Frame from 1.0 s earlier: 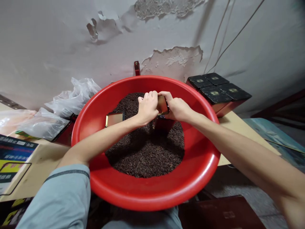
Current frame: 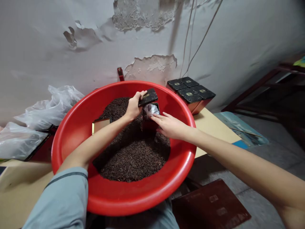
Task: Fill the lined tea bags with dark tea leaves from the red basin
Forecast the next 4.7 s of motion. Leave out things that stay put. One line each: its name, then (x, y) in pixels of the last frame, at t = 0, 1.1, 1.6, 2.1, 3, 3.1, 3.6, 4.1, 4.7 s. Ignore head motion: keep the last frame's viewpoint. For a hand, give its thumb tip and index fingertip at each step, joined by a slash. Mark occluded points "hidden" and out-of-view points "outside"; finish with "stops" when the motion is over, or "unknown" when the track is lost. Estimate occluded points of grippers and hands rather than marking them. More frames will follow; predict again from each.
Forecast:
red and black tea tin: (150, 121) (151, 123) (150, 124) (149, 124) (146, 127) (146, 126) (200, 107) (224, 118) (210, 114)
black tin lid with gold inside: (149, 97) (150, 110) (150, 111) (147, 112) (143, 114) (143, 112) (228, 87) (241, 104) (216, 99)
left hand: (141, 102)/(147, 96) (151, 116)/(150, 101) (152, 120)/(149, 101) (139, 113)/(138, 105) (134, 142)/(139, 130) (134, 139)/(137, 123) (180, 96)/(195, 83) (221, 111)/(231, 102) (209, 107)/(214, 101)
right hand: (157, 128)/(149, 118) (151, 122)/(149, 100) (152, 124)/(151, 101) (140, 109)/(153, 102) (142, 120)/(148, 104) (142, 119)/(147, 103) (189, 105)/(212, 63) (226, 112)/(240, 97) (212, 105)/(219, 95)

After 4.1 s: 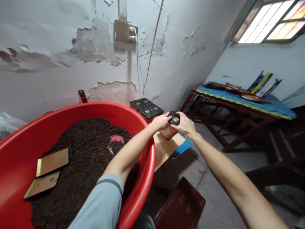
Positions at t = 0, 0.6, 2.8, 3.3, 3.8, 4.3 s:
red and black tea tin: (170, 129) (163, 127) stops
black tin lid with gold inside: (174, 118) (163, 116) (167, 120) stops
red and black tea tin: hidden hidden (115, 133) (118, 121) (116, 123) (115, 126)
clear plastic liner bag: hidden hidden (112, 115) (119, 98) (115, 99) (114, 101)
left hand: (168, 124)/(172, 117) (161, 121)/(164, 116) (114, 132)/(108, 111) (118, 140)/(119, 135) (120, 157)/(118, 163) unknown
right hand: (171, 124)/(176, 113) (164, 120)/(166, 112) (115, 123)/(115, 116) (118, 121)/(124, 102) (117, 122)/(122, 104) (115, 125)/(120, 105)

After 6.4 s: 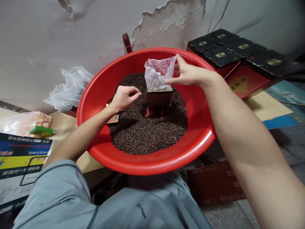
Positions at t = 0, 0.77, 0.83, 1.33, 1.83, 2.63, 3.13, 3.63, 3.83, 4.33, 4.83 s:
red and black tea tin: (159, 102) (159, 102) (159, 102) (159, 102) (159, 102) (159, 105) (160, 106) (158, 108) stops
clear plastic liner bag: (159, 74) (158, 80) (158, 83) (157, 85) (155, 83) (158, 91) (158, 92) (157, 95) stops
left hand: (140, 95)/(141, 97) (138, 86)/(144, 77) (139, 90)/(146, 78) (142, 86)/(145, 82) (140, 93)/(145, 85) (148, 103)/(152, 89) (141, 107)/(142, 98) (138, 111)/(142, 103) (132, 129)/(139, 111) (128, 156)/(133, 132) (129, 155)/(133, 134)
right hand: (163, 77)/(170, 61) (176, 82)/(172, 77) (176, 87)/(170, 79) (173, 93)/(164, 78) unknown

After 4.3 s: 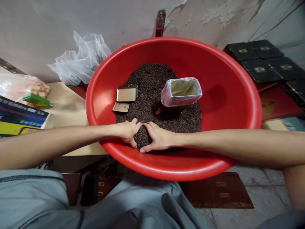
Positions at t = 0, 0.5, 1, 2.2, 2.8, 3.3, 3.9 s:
left hand: (134, 149)/(142, 125) (136, 149)/(141, 127) (138, 141)/(141, 124) (189, 84)/(193, 69) (184, 81)/(188, 69) (191, 69)/(190, 68) (167, 107)/(166, 96)
right hand: (140, 152)/(142, 123) (145, 152)/(144, 127) (145, 144)/(144, 124) (186, 85)/(186, 73) (186, 85)/(187, 75) unknown

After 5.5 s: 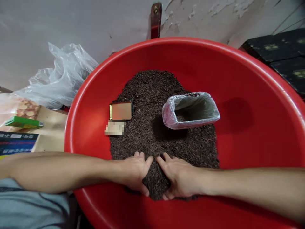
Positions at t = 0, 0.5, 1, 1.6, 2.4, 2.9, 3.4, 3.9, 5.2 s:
left hand: (146, 201)/(150, 161) (144, 207)/(152, 162) (146, 199)/(151, 162) (141, 176)/(147, 144) (188, 113)/(192, 90) (203, 100)/(203, 86) (205, 110)/(208, 97) (162, 187)/(168, 145) (172, 211)/(166, 163)
right hand: (171, 204)/(155, 158) (173, 209)/(155, 159) (166, 199)/(155, 162) (158, 173)/(150, 146) (199, 109)/(192, 95) (210, 90)/(201, 88) (223, 69)/(221, 78) (173, 175)/(178, 144) (191, 214)/(173, 154)

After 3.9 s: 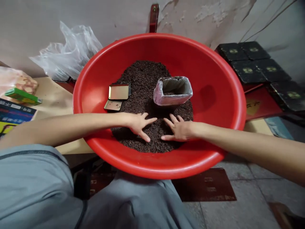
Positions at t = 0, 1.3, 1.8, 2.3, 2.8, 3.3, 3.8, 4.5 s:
left hand: (148, 143)/(155, 119) (154, 158)/(153, 134) (155, 158)/(154, 133) (156, 152)/(154, 137) (149, 126)/(153, 113) (174, 80)/(178, 65) (179, 76)/(184, 58) (163, 90)/(165, 84)
right hand: (157, 137)/(164, 120) (167, 159)/(160, 128) (166, 156)/(158, 133) (161, 152)/(156, 134) (158, 128)/(154, 109) (176, 75)/(180, 63) (179, 70)/(180, 57) (166, 70)/(171, 81)

